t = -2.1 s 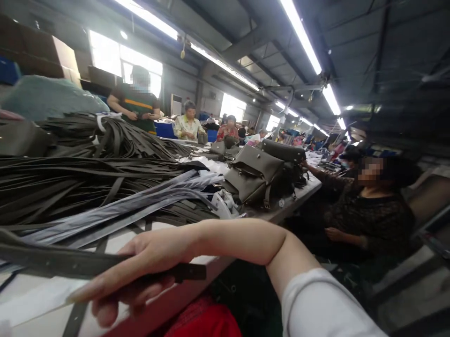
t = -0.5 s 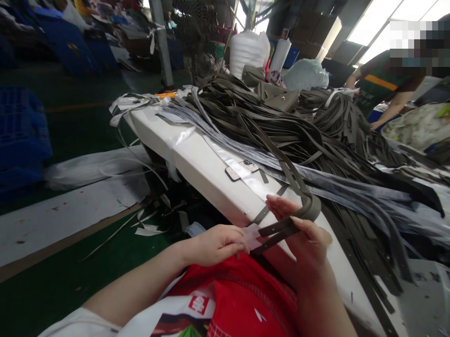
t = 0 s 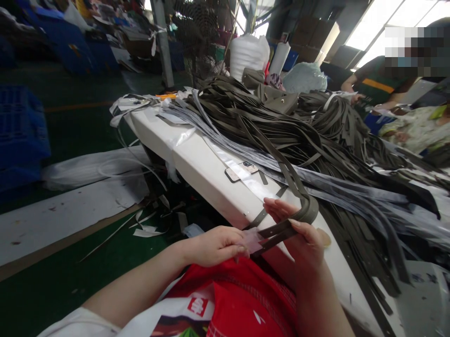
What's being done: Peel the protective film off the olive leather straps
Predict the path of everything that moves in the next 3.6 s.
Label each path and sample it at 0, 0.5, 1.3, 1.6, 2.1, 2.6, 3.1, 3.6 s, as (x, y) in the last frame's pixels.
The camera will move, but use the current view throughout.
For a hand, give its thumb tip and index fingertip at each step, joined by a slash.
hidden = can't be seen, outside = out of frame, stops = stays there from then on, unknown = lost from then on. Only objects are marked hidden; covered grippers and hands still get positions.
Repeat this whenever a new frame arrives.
pair of olive leather straps: (304, 210) (270, 217) (289, 216) (290, 212) (288, 214) (289, 215) (284, 217) (284, 216)
translucent plastic film sleeve: (252, 242) (250, 238) (240, 224) (243, 227) (243, 225) stops
left hand: (249, 251)/(246, 265) (248, 246)/(244, 261) (239, 232)/(239, 245) (242, 237)/(242, 249) (242, 235)/(243, 247) stops
right hand: (294, 222)/(279, 204) (256, 234)/(246, 216) (297, 206)/(279, 215) (306, 202)/(284, 209) (302, 203)/(281, 212) (313, 205)/(289, 213) (303, 205)/(281, 214) (307, 204)/(285, 212)

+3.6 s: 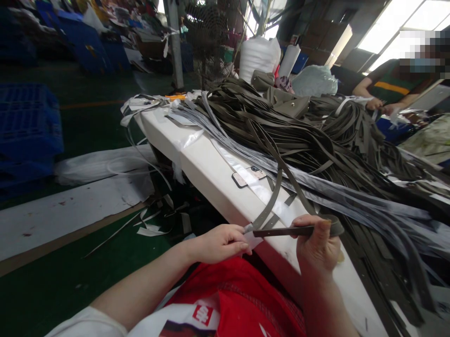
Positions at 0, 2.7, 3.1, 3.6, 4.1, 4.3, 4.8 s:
pair of olive leather straps: (299, 231) (282, 241) (269, 219) (274, 236) (278, 233) (284, 232) (293, 233)
translucent plastic film sleeve: (251, 235) hidden (235, 243) (233, 250) (237, 245) (249, 246) (248, 249)
right hand: (326, 221)/(299, 227) (308, 208)/(291, 210) (262, 214)/(247, 222) (298, 207)/(284, 205) (293, 208)/(275, 221) (287, 215)/(260, 220) (311, 209)/(292, 212)

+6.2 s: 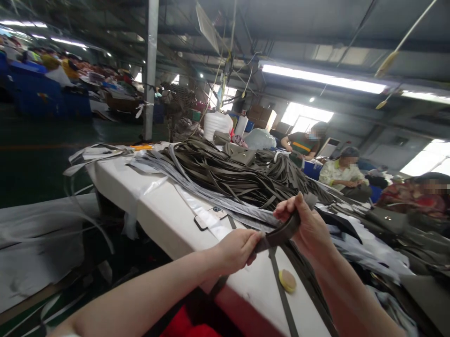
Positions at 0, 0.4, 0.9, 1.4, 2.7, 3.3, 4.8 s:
pair of olive leather straps: (280, 234) (304, 219) (300, 228) (339, 212) (339, 184) (305, 173) (238, 205)
translucent plastic film sleeve: (259, 245) (275, 237) (278, 246) (296, 235) (246, 246) (242, 238) (238, 205)
left hand: (263, 232)/(255, 254) (284, 216)/(276, 245) (284, 222)/(276, 253) (301, 218)/(289, 245) (330, 172)/(319, 201) (309, 149)/(306, 178) (158, 154)/(154, 152)
right hand: (301, 192)/(294, 209) (279, 211)/(260, 215) (284, 210)/(261, 218) (314, 197)/(284, 208) (401, 126)/(378, 143) (325, 124)/(314, 144) unknown

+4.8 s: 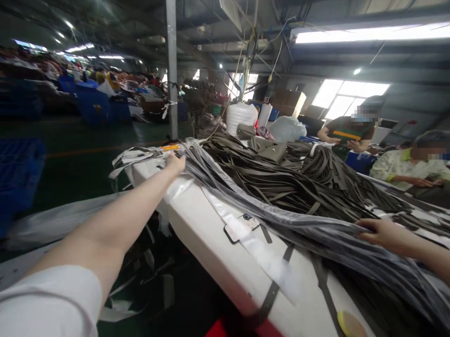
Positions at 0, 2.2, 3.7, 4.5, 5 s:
pair of olive leather straps: (274, 213) (326, 248) (332, 239) hidden hidden
translucent plastic film sleeve: (274, 213) (326, 248) (332, 239) hidden hidden
bundle of film-covered straps: hidden (269, 221) (291, 230) (279, 224) (279, 224)
left hand: (185, 156)/(180, 154) (269, 248)/(263, 213) (275, 224)/(270, 202) (272, 245)/(269, 228) (247, 239)/(241, 224)

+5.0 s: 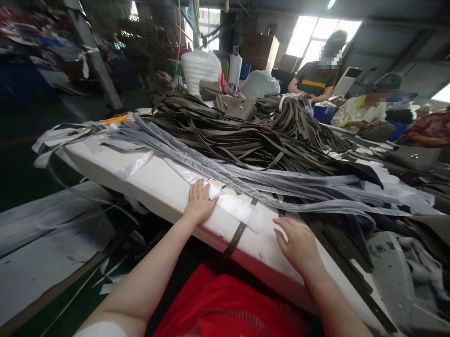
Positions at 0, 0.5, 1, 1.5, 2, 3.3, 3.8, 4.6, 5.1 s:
translucent plastic film sleeve: hidden (247, 215) (250, 233) (240, 252) (223, 284) (216, 252) (233, 267) (233, 283) (223, 255)
left hand: (216, 198)/(208, 186) (216, 198)/(208, 187) (215, 197)/(208, 187) (195, 209)/(201, 216) (235, 314)/(236, 281) (204, 249)/(217, 254) (228, 282)/(226, 302) (223, 291)/(210, 313) (218, 269)/(224, 280)
right hand: (280, 231)/(273, 221) (258, 232)/(257, 224) (259, 237)/(253, 238) unknown

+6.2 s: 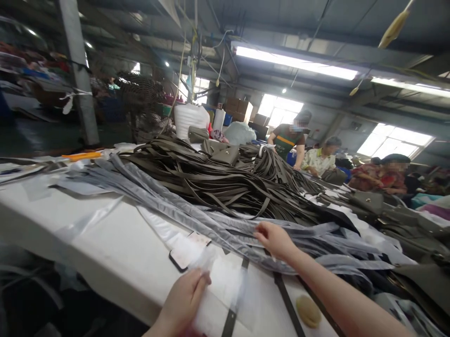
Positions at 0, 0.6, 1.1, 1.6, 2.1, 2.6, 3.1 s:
translucent plastic film sleeve: (207, 261) (206, 260) (207, 263) (222, 275) (212, 330) outside outside
pair of olive leather straps: hidden (255, 205) (277, 197) (356, 296) outside outside outside
left hand: (206, 275)/(209, 290) (205, 274)/(207, 283) (206, 273)/(207, 287) (226, 289)/(231, 309) (215, 326)/outside outside outside
right hand: (257, 234)/(257, 233) (260, 201)/(259, 197) (278, 200)/(282, 202) (333, 313)/(348, 305) outside (279, 329)/(265, 294) (287, 298)/(276, 279)

